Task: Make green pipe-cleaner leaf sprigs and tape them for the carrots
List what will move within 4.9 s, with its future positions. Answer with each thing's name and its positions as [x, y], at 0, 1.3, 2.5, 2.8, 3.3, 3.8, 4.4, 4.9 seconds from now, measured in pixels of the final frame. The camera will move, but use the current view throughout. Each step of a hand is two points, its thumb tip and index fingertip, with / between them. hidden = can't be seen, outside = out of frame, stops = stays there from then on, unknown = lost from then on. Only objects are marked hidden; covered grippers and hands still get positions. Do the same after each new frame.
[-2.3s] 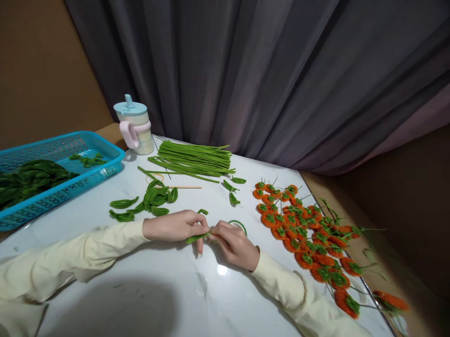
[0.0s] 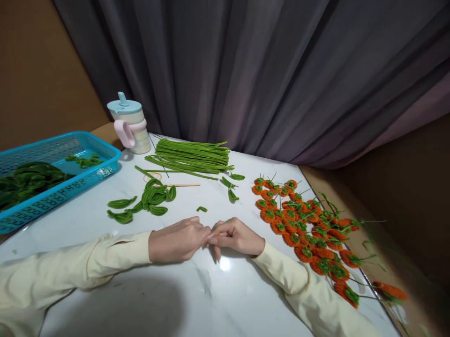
green pipe-cleaner leaf: hidden [230, 228] [219, 232] [220, 234] [219, 236] [220, 225] stops
left hand: [206, 238]/[200, 249] [198, 258]/[174, 276] [213, 200]/[208, 203] [214, 213]/[213, 218] [217, 220]/[214, 220] [210, 216]/[214, 207] [214, 217]/[209, 211] [213, 224]/[211, 215]
right hand: [211, 242]/[209, 250] [231, 267]/[218, 274] [216, 228]/[209, 248] [216, 230]/[206, 249] [214, 233]/[205, 249] [224, 221]/[216, 231] [213, 235]/[215, 235] [214, 230]/[214, 228]

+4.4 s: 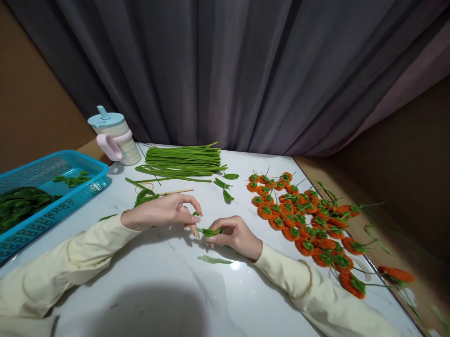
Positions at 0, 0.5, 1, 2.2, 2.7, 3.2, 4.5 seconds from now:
green pipe-cleaner leaf: [211, 231] [211, 229] [210, 226] [207, 201] [211, 207] [212, 212] [213, 213]
left hand: [205, 223]/[201, 216] [204, 230]/[203, 220] [203, 231]/[198, 236] [206, 208]/[210, 209] [210, 212]/[212, 215] [211, 216]/[210, 223] [213, 216]/[213, 213]
right hand: [206, 241]/[210, 240] [207, 236]/[208, 233] [210, 226]/[211, 231] [219, 207]/[215, 214] [210, 220]/[208, 223] [208, 224]/[209, 229] [207, 228]/[211, 235]

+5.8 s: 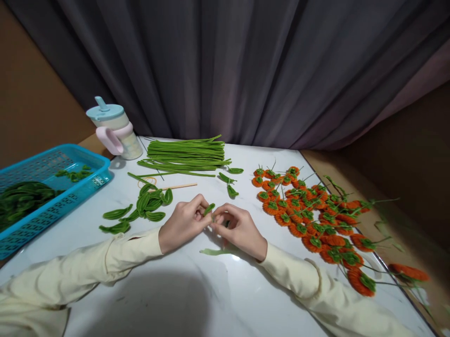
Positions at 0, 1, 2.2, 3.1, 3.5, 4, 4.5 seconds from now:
green pipe-cleaner leaf: [209, 210] [200, 227] [206, 233] [200, 207] [197, 202] [204, 214] [208, 226]
left hand: [209, 213]/[206, 213] [203, 226]/[204, 235] [208, 235]/[204, 242] [213, 211]/[203, 224] [210, 205]/[203, 216] [213, 218]/[209, 225] [211, 229]/[211, 232]
right hand: [209, 225]/[212, 220] [211, 228]/[210, 230] [210, 232]/[209, 215] [221, 210]/[219, 202] [212, 223]/[212, 226] [226, 216]/[232, 234] unknown

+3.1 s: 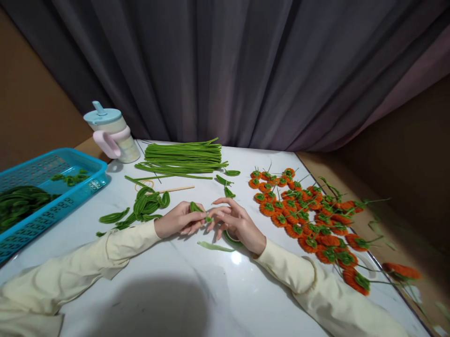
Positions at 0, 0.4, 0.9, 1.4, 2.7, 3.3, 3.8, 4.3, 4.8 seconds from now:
green pipe-cleaner leaf: [197, 210] [194, 205] [201, 217] [205, 228] [204, 229] [204, 229] [203, 227] [203, 209] [200, 207]
roll of green floral tape: [233, 233] [233, 233] [233, 233] [233, 233] [233, 233] [233, 233] [233, 233] [236, 235] [245, 236]
left hand: [209, 213]/[200, 226] [207, 207]/[200, 219] [210, 220]/[206, 227] [208, 231]/[208, 235] [209, 230]/[206, 237] [210, 230]/[206, 236] [211, 229]/[209, 233] [208, 218]/[211, 210] [204, 211]/[207, 197]
right hand: [217, 212]/[216, 205] [209, 225]/[209, 229] [222, 218]/[227, 235] unknown

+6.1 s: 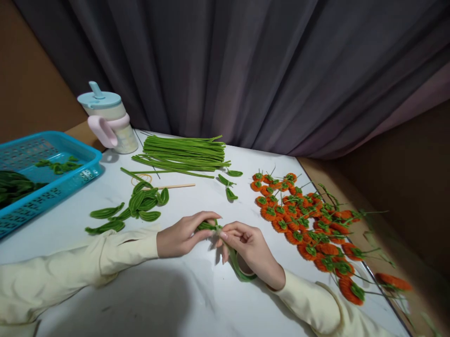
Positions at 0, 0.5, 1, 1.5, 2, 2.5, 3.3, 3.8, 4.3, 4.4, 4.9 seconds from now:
green pipe-cleaner leaf: [206, 226] [216, 231] [219, 230] [220, 231] [217, 232] [212, 237] [208, 247] [208, 250] [208, 232] [207, 233] [195, 246]
left hand: [210, 230]/[219, 219] [210, 237]/[219, 237] [205, 241]/[226, 239] [211, 238]/[226, 231] [211, 231]/[217, 237] [213, 230]/[212, 236] [221, 244]/[212, 248] [217, 248]/[208, 253] [221, 238]/[218, 237] [221, 238]/[217, 240] [223, 240]/[215, 246]
right hand: [222, 232]/[221, 237] [220, 234]/[221, 238] [222, 235]/[222, 237] [223, 235]/[222, 237] [221, 238]/[220, 239] [222, 241]/[220, 239] [228, 256]/[216, 259] [224, 255]/[213, 250] [226, 240]/[220, 242] [225, 241]/[220, 244] [226, 247]/[217, 245]

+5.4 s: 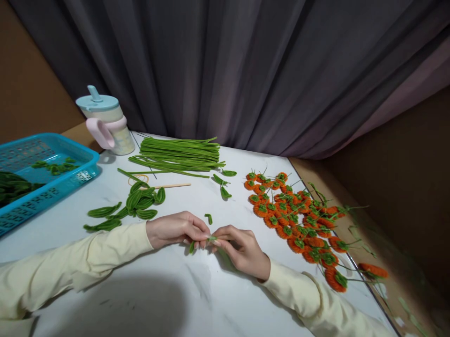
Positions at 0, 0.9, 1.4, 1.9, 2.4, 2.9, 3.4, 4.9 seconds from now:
green pipe-cleaner leaf: [192, 246] [201, 234] [193, 245] [198, 225] [210, 237] [196, 246] hidden [203, 228]
left hand: [211, 239]/[210, 243] [213, 240]/[212, 236] [211, 244]/[208, 251] [214, 236]/[214, 221] [210, 231]/[210, 239] [211, 242]/[205, 248] [201, 229]/[208, 241] [210, 229]/[212, 228]
right hand: [216, 241]/[212, 241] [217, 235]/[213, 238] [219, 245]/[208, 244] [215, 241]/[209, 248] [216, 240]/[214, 241] [214, 246]/[209, 250] [215, 241]/[211, 235] [217, 234]/[215, 232]

